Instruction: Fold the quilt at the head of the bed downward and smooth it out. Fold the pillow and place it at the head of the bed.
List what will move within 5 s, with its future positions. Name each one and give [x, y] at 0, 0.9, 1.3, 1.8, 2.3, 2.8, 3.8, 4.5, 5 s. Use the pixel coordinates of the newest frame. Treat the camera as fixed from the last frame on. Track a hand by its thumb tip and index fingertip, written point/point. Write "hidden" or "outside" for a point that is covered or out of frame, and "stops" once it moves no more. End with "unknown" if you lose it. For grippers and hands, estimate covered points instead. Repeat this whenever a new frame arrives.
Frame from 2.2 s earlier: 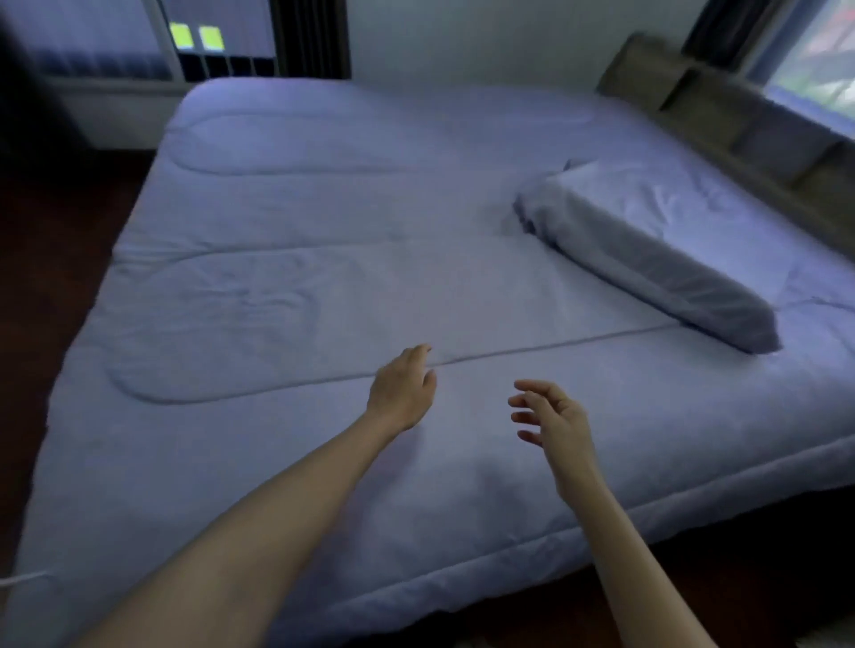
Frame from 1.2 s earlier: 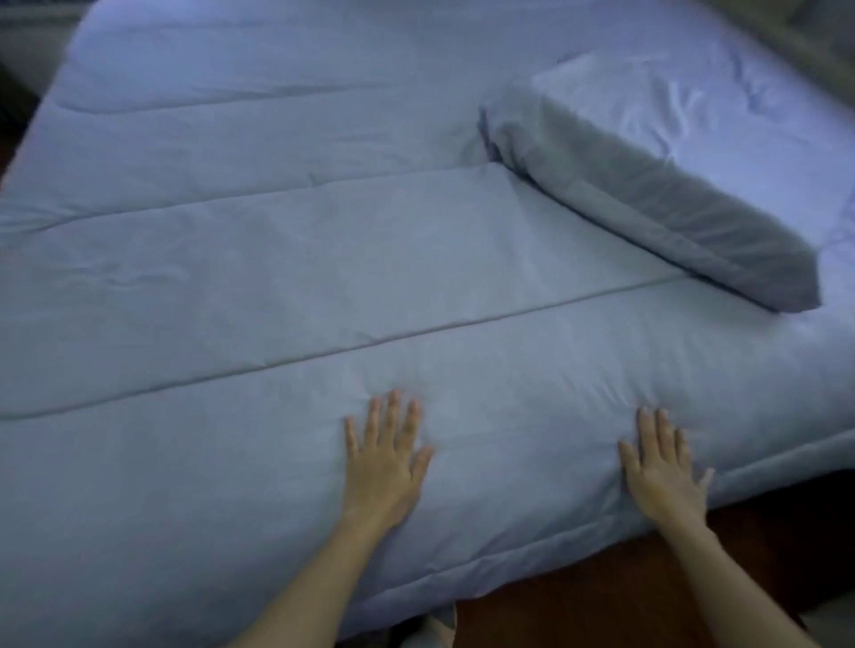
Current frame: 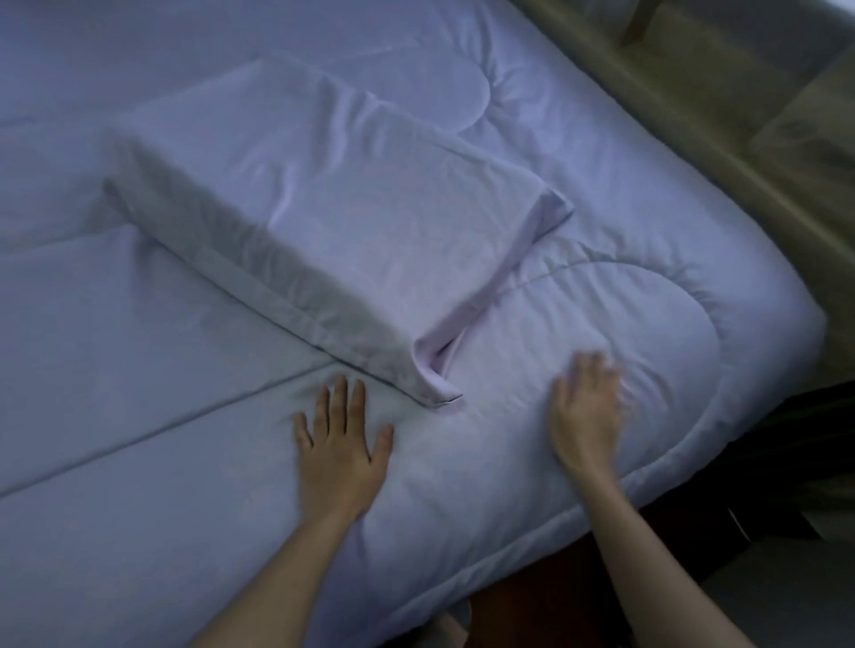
lavender pillow: [334, 220] [334, 220] [334, 220] [365, 219] [382, 237] [429, 341] [431, 329] [426, 323] [424, 333]
left hand: [384, 427]/[351, 389] [588, 368]/[552, 337] [608, 329]/[579, 302] [387, 280]/[315, 306] [375, 304]/[357, 331] [357, 387]/[288, 397] [342, 230]/[319, 198] [287, 198]/[223, 203] [257, 280]/[256, 313]
right hand: [560, 380]/[579, 361] [662, 305]/[654, 277] [800, 323]/[795, 320] [515, 169]/[513, 157] [520, 223]/[527, 225] [548, 321]/[561, 304] [477, 459]/[423, 440] [456, 168]/[454, 173] [528, 265]/[511, 281]

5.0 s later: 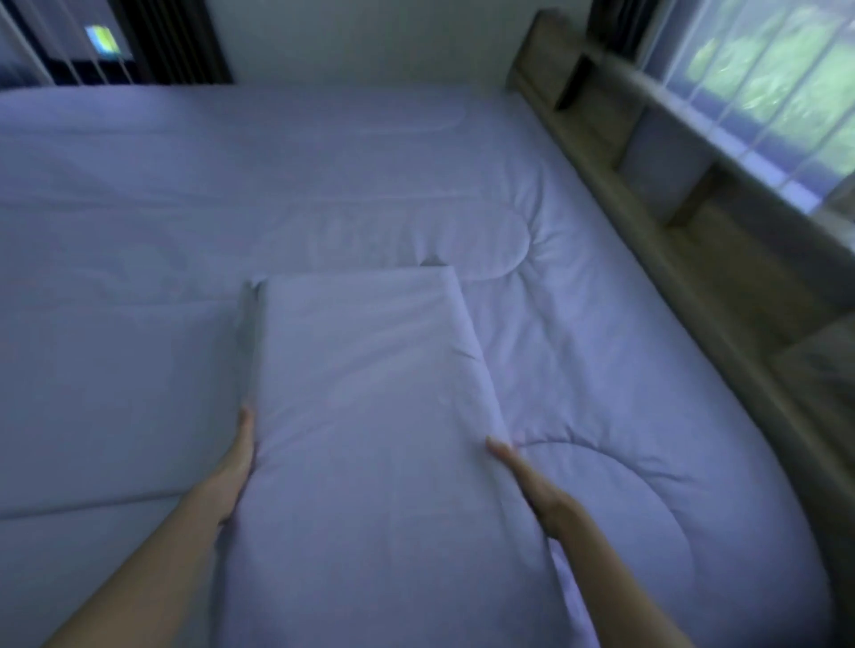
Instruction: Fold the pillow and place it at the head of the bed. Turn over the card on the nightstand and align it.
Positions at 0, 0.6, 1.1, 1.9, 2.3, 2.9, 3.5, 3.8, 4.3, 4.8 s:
lavender pillow: [381, 474] [723, 315] [833, 320] outside outside outside stops
left hand: [251, 395]/[251, 411] [495, 285]/[531, 287] [662, 310]/[631, 336] [702, 367]/[670, 390] [714, 412]/[669, 414] outside outside outside outside unknown
right hand: [481, 447]/[479, 444] [792, 245]/[781, 196] outside outside outside outside unknown

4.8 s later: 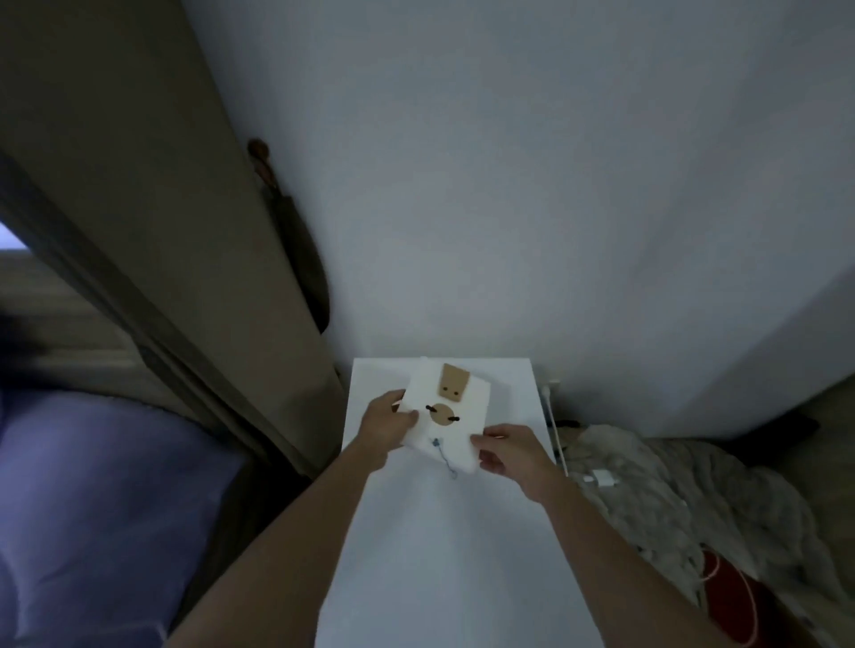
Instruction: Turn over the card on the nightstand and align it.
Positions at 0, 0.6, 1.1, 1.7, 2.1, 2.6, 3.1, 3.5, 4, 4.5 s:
white picture card with cartoon girl and stand: [444, 414] [357, 262] [401, 204] [379, 229] [358, 228] [397, 235] [424, 278] [408, 284] [401, 296] [409, 420]
left hand: [415, 413]/[414, 395] [361, 166]/[363, 149] [334, 208]/[347, 202] [324, 234]/[343, 221] [311, 238]/[327, 222] [369, 285]/[377, 259] [352, 251]/[346, 208] [345, 278]/[347, 206] [345, 295]/[340, 241] [373, 442]/[368, 396]
right hand: [472, 443]/[476, 439] [417, 233]/[414, 233] [456, 233]/[447, 229] [368, 324]/[392, 244] [355, 307]/[380, 237] [384, 197]/[391, 204] [490, 219]/[469, 198] [474, 223]/[446, 192] [464, 271]/[442, 215] [444, 431]/[439, 369]

